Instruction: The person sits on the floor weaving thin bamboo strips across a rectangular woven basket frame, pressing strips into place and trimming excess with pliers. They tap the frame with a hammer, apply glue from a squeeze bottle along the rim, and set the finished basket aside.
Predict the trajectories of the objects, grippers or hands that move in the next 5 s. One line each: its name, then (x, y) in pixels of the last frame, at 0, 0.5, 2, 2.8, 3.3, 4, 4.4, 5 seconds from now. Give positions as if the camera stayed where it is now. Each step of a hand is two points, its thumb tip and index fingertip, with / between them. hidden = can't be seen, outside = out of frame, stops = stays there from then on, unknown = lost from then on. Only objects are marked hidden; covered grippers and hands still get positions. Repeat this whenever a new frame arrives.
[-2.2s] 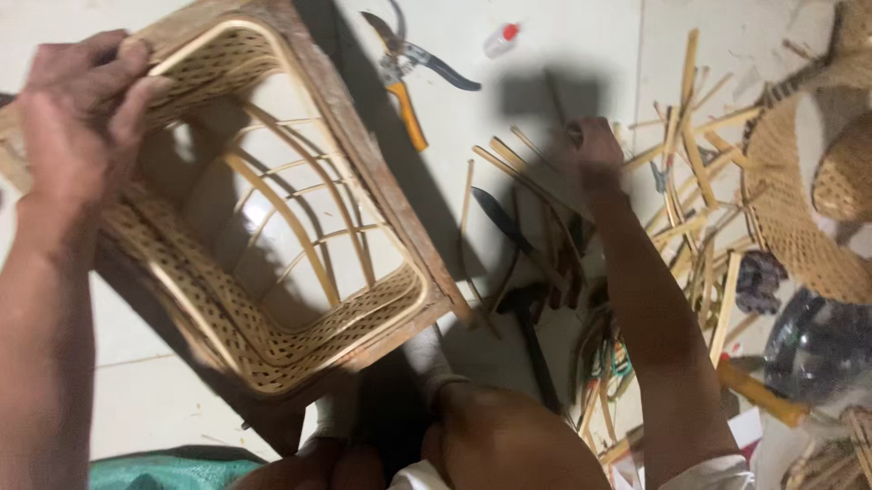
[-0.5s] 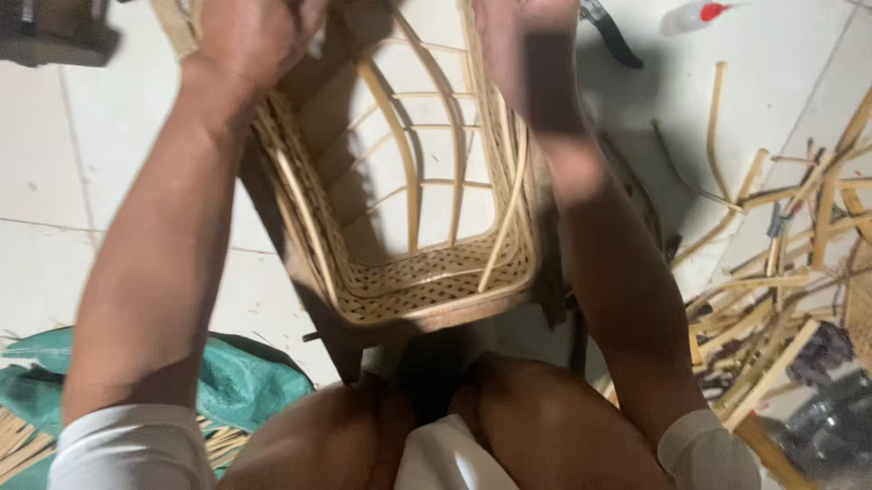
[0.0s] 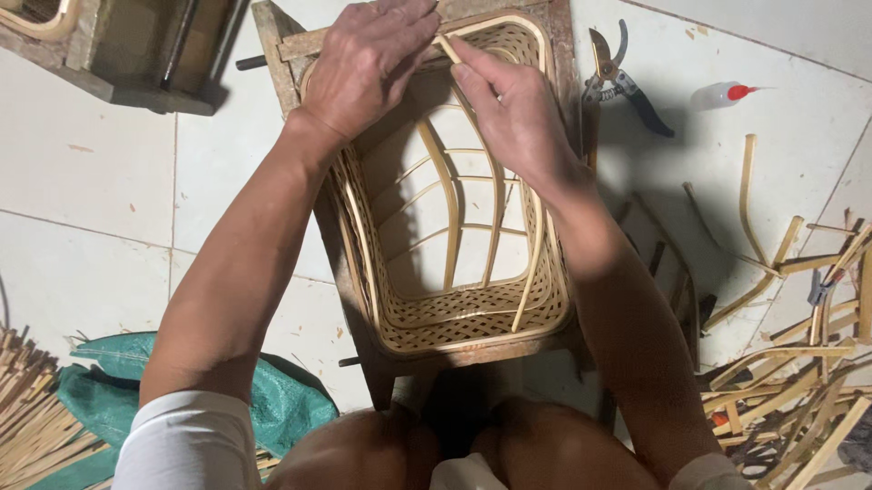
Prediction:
woven basket in wooden frame: (443, 184) (437, 183) (387, 168) (443, 217) (446, 219) (454, 217) (442, 210) (441, 227)
hammer: (608, 400) (608, 400) (608, 400) (498, 375) (371, 346) (378, 316) (346, 261) (360, 148)
long bamboo strip: (535, 197) (528, 200) (429, 154) stops
left hand: (425, 51)/(437, 16) (412, 57)/(461, 17) (287, 129)/(236, 142) (307, 230)/(267, 242) (310, 239)/(266, 239) (316, 230)/(259, 204) (327, 212)/(245, 188) (326, 196)/(296, 200)
right hand: (459, 70)/(457, 36) (445, 74)/(441, 40) (625, 312)/(640, 307) (663, 294)/(669, 297) (386, 269)/(351, 288) (356, 251)/(345, 268) (322, 239)/(339, 234) (382, 121)/(379, 112)

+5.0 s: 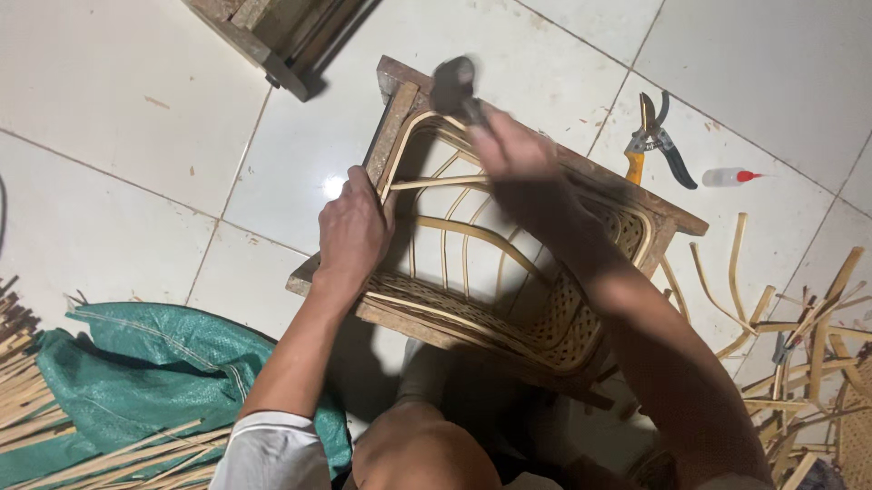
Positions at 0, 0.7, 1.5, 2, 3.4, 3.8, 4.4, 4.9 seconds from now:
woven basket in wooden frame: (497, 238) (475, 231) (411, 218) (421, 221) (458, 235) (450, 232) (442, 224) (443, 224)
hammer: (490, 143) (522, 228) (615, 399) (580, 428) (592, 489) (606, 459) stops
knife with wooden handle: (645, 326) (645, 326) (645, 326) (645, 326) (645, 326) (653, 338) (739, 321) (739, 321)
left hand: (396, 190)/(365, 188) (363, 233)/(335, 221) (379, 313)/(427, 315) (384, 312)/(434, 316) (518, 361)/(510, 350) (502, 357)/(495, 346) (509, 354)/(502, 344) (524, 357)/(518, 343)
right hand: (498, 128)/(491, 121) (514, 245)/(506, 215) (577, 397)/(582, 373) (550, 431)/(550, 397) (578, 465)/(582, 466) (624, 366)/(646, 359) (626, 386)/(673, 382) (681, 420)/(673, 394)

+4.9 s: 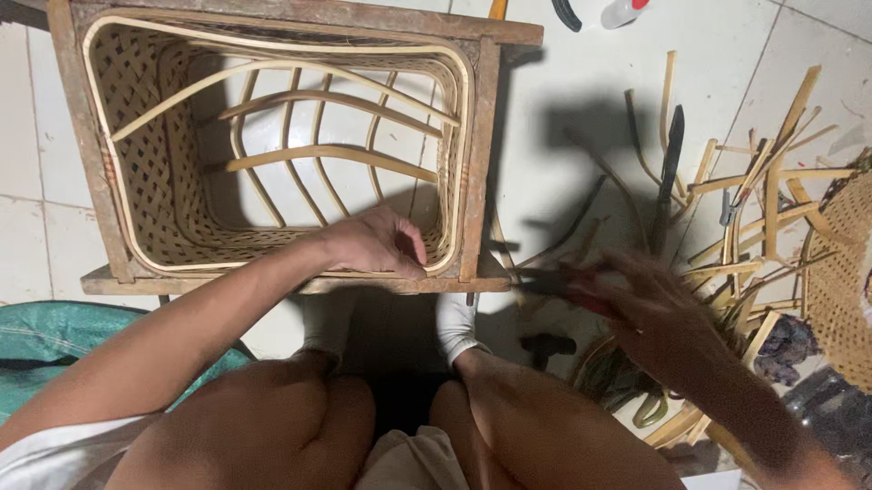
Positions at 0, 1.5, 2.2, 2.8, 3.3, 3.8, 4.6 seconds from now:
woven basket in wooden frame: (286, 150) (293, 153) (295, 165) (284, 165) (268, 164) (254, 159) (320, 137)
red-handled pliers: (572, 286) (467, 241) (433, 169) (448, 164) (453, 186) (589, 288) (591, 274)
left hand: (420, 280)/(419, 266) (417, 282)/(428, 282) (452, 83)/(427, 31) (461, 82)/(428, 31) (446, 99)/(413, 34) (117, 202)/(46, 175) (166, 183)/(133, 176)
right hand: (599, 310)/(590, 284) (536, 250)/(533, 226) (446, 198)/(418, 181) (443, 191)/(422, 176) (431, 222)/(416, 208) (577, 308)/(591, 288) outside

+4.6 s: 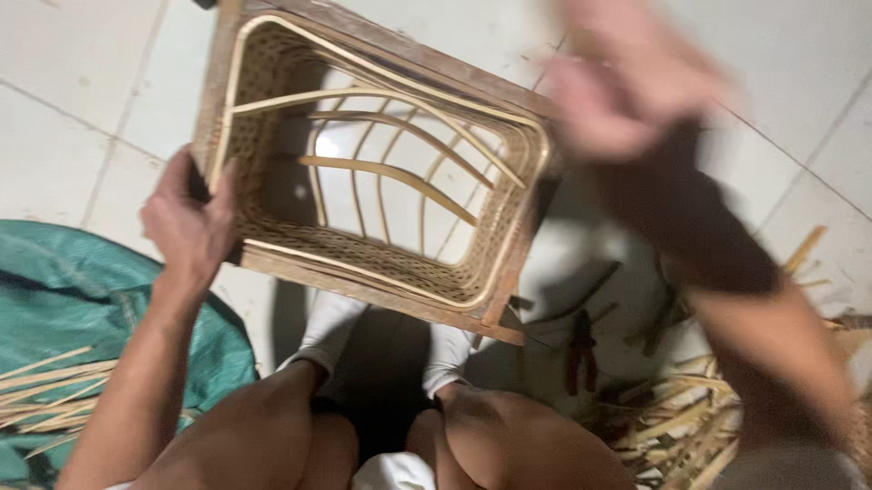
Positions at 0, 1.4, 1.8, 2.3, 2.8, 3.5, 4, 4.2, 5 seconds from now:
woven basket in wooden frame: (375, 163) (386, 167) (348, 180) (316, 178) (371, 189) (357, 191) (365, 194) (376, 192) (360, 189)
long bamboo strip: hidden (394, 165) (247, 157) (398, 184) stops
short bamboo strip: (645, 262) (645, 262) (645, 262) (661, 237) (747, 216) (500, 235) (499, 230) (500, 230) (505, 236)
left hand: (231, 165)/(204, 150) (240, 183)/(235, 144) (212, 195)/(211, 157) (201, 201)/(181, 192) (385, 324)/(398, 262) (371, 317)/(391, 292) (390, 317)/(408, 298) (463, 197)/(475, 143) (488, 137)/(435, 105)
right hand: (575, 70)/(575, 36) (270, 165)/(245, 154) (178, 178)/(157, 164) (645, 168)/(641, 168) (738, 203)/(732, 201) (530, 177)/(540, 143) (507, 177)/(521, 143) (505, 171)/(515, 141) (504, 170)/(512, 141)

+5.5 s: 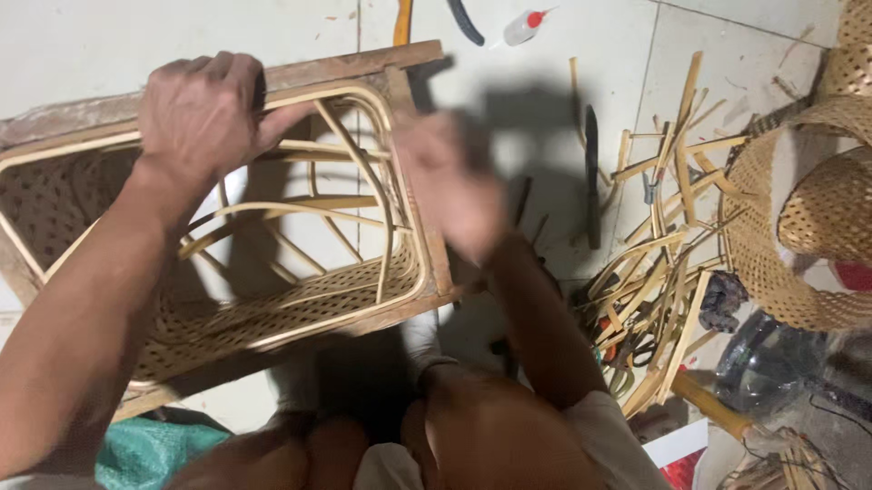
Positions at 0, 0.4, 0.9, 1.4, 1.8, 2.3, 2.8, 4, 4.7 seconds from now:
woven basket in wooden frame: (225, 225) (234, 225) (238, 216) (268, 211) (246, 219) (257, 218) (234, 224) (304, 206) (289, 218)
short bamboo strip: (576, 109) (569, 96) (520, 185) (337, 198) (325, 201) (327, 218) (339, 195) stops
short bamboo strip: (514, 219) (514, 219) (514, 219) (514, 219) (514, 219) (514, 219) (514, 219) (312, 206) (317, 230)
left hand: (310, 118)/(239, 104) (321, 107)/(257, 91) (304, 279)/(294, 225) (313, 339)/(304, 305) (269, 214)/(254, 175) (230, 128)/(275, 85) (217, 337)/(195, 277) (290, 333)/(309, 315) (187, 166)/(224, 118)
right hand: (419, 129)/(415, 96) (558, 75)/(570, 69) (543, 97)/(544, 69) (331, 136)/(331, 90) (304, 143)/(294, 99) (275, 148)/(263, 107) (543, 156)/(555, 153) (262, 163)/(251, 123) (245, 183)/(229, 141)

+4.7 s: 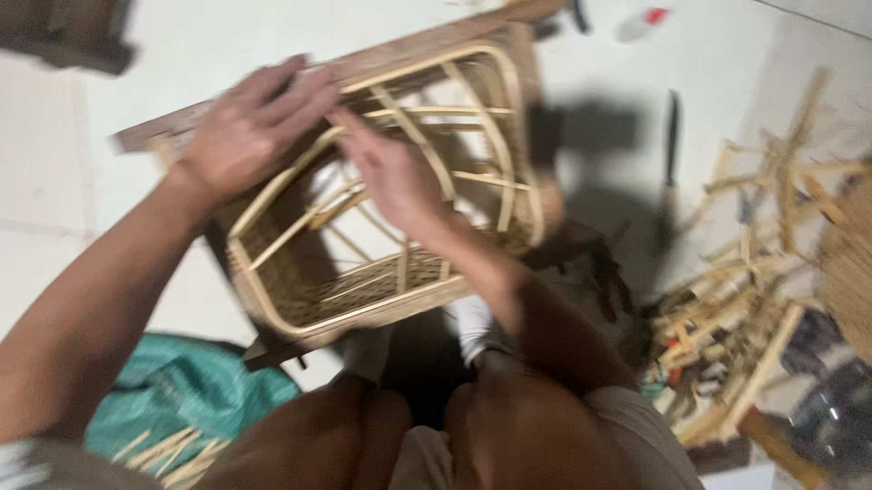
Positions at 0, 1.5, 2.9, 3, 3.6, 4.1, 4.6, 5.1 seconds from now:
woven basket in wooden frame: (375, 191) (390, 164) (408, 167) (399, 169) (363, 158) (396, 161) stops
hammer: (574, 363) (574, 363) hidden hidden (568, 373) (584, 344) (508, 266) (500, 288)
short bamboo strip: (402, 204) (409, 167) stops
short bamboo strip: hidden (602, 246) (360, 221) (357, 217) (341, 196) stops
left hand: (297, 129)/(339, 86) (350, 316)/(337, 290) (235, 141)/(274, 103) (234, 137)/(269, 99) (337, 327)/(343, 303) (366, 311)/(354, 282) stops
right hand: (348, 149)/(339, 109) (632, 132)/(651, 85) (294, 153)/(285, 123) (300, 154)/(290, 119) (543, 338)/(575, 326) (586, 344)/(595, 345) (474, 240)/(470, 255) (457, 253)/(457, 269)

